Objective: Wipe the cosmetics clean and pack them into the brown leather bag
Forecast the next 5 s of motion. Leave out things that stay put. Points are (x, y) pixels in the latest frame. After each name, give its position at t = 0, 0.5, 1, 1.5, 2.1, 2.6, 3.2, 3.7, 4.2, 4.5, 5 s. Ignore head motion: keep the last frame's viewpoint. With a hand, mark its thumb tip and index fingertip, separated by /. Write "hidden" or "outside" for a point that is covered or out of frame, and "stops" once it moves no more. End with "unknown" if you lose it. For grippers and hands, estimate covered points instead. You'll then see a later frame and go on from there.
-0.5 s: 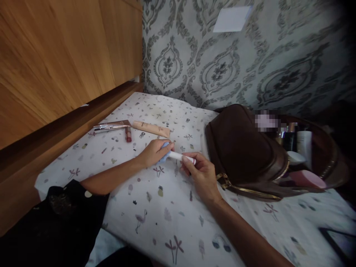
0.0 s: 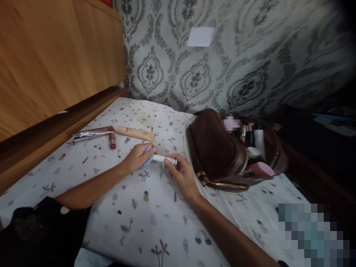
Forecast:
white cosmetic pen: (164, 159) (162, 157) (205, 158) (339, 146) (272, 140) (247, 142) hidden hidden hidden hidden hidden
small blue wiping cloth: (149, 156) (145, 154) (154, 153) (182, 149) (226, 143) (227, 140) hidden hidden (219, 143) (171, 149) (148, 148)
brown leather cosmetic bag: (233, 151) (233, 151) (233, 151) (238, 155) (239, 155) (239, 154) (242, 155) stops
left hand: (158, 147)/(156, 157) (154, 139)/(152, 148) (164, 140)/(162, 144) (235, 133)/(251, 141) (226, 135)/(240, 137) (228, 137)/(240, 136) (225, 135)/(240, 134) (229, 136)/(245, 133) (218, 141)/(238, 133) (175, 149)/(181, 145) (144, 151)/(152, 145)
right hand: (166, 159)/(165, 160) (166, 163)/(162, 157) (217, 167)/(210, 160) outside/(349, 157) (281, 147)/(275, 144) (255, 144)/(248, 139) (252, 146)/(239, 150) (252, 151)/(240, 154) (307, 138)/(284, 129) (312, 159)/(277, 151) (170, 163)/(159, 163)

